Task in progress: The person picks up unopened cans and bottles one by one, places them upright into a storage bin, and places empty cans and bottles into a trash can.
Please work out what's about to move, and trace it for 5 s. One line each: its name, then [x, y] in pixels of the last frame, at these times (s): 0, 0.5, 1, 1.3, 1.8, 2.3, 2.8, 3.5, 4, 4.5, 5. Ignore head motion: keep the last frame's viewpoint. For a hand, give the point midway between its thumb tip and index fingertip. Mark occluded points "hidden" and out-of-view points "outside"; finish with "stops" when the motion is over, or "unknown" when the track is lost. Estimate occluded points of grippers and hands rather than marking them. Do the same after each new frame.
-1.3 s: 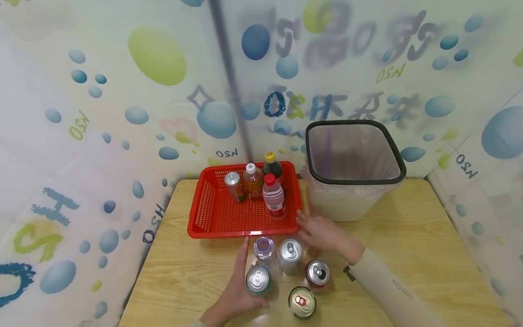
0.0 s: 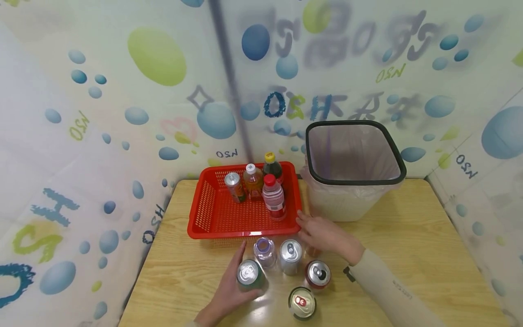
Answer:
green soda can: [251, 274] [251, 273] [239, 265] [227, 256] [208, 226] [207, 190] [213, 184] [217, 188] [220, 191] stops
left hand: [249, 267] [253, 271] [241, 262] [229, 252] [208, 221] [202, 181] [209, 174] [214, 177] [215, 179] [217, 183] [217, 184]

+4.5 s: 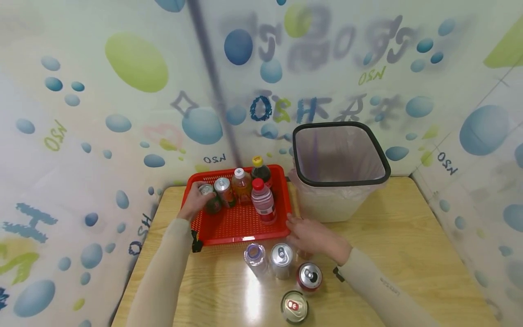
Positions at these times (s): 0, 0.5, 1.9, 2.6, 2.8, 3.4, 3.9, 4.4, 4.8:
silver can: [282, 259] [282, 259] [282, 259] [282, 259] [282, 259] [280, 261] [281, 254] [280, 226] [269, 213]
left hand: [205, 188] [205, 190] [188, 220] [189, 225] stops
right hand: [283, 231] [282, 231] [282, 230] [268, 243] [266, 252] [265, 259] [272, 253] [271, 221] [260, 211]

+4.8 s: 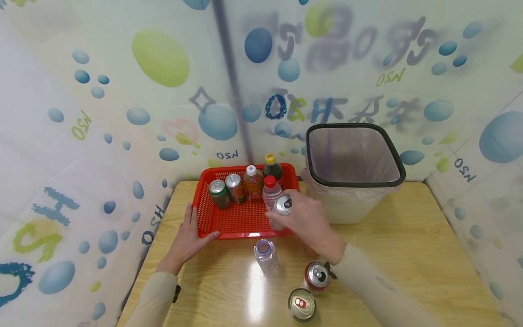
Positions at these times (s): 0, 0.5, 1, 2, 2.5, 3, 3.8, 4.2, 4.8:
orange soda can: [322, 240] [322, 240] [322, 240] [322, 240] [322, 240] [322, 240] [322, 240] [323, 238] [338, 235]
right hand: [271, 208] [270, 214] [267, 218] [274, 210] [293, 212] [307, 223] [304, 234] [305, 236] [317, 229]

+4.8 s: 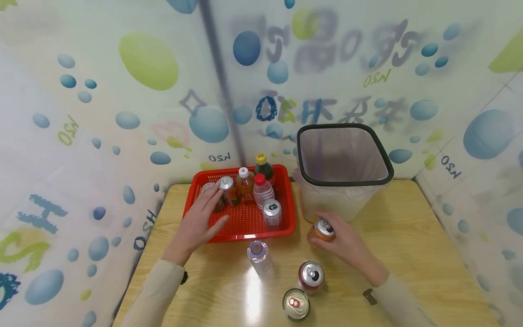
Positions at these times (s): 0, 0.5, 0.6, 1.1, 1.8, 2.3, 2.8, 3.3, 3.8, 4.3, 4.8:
orange soda can: [321, 232] [324, 232] [325, 232] [331, 233] [372, 184] [352, 148] [337, 166] hidden hidden hidden hidden
left hand: [222, 203] [283, 168] [292, 165] [304, 161] unknown
right hand: [310, 228] [313, 229] [314, 230] [320, 230] [366, 175] [352, 134] [332, 164] [330, 159] [341, 163] [338, 207] [321, 245]

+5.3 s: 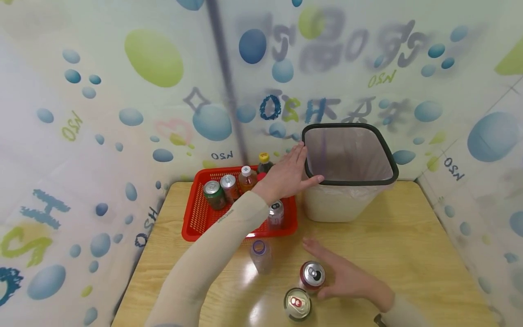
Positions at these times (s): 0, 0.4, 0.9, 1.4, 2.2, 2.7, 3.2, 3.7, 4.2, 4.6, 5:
red can: [312, 276] [312, 276] [312, 274] [326, 253] [361, 169] [351, 154] [344, 158] [347, 163] [343, 174] stops
right hand: [306, 269] [300, 272] [299, 274] [314, 252] [352, 164] [345, 142] [336, 151] [337, 160] [335, 156] [339, 146] [345, 154]

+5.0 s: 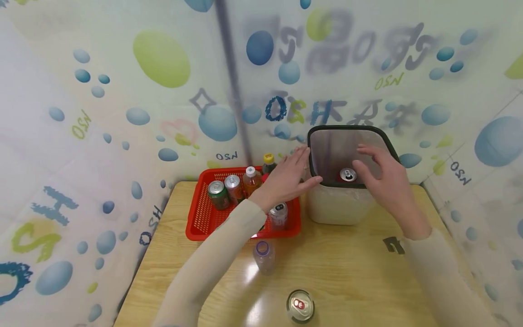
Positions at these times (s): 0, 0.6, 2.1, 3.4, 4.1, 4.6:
clear bottle with purple top: [264, 255] [264, 255] [264, 255] [301, 219] [367, 162] [345, 159]
left hand: [310, 164] [267, 186] [196, 219] [196, 217] [197, 213] unknown
right hand: [351, 156] [316, 201] [249, 252] [294, 213] [377, 152] [340, 148]

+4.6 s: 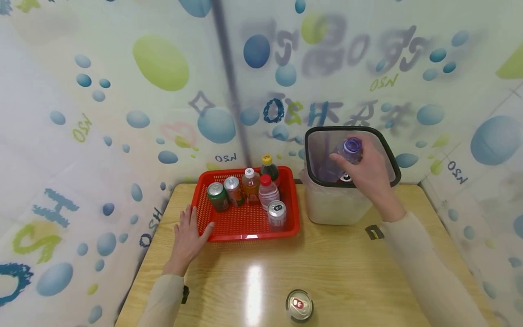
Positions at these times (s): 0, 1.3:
right hand: [336, 148] [329, 181]

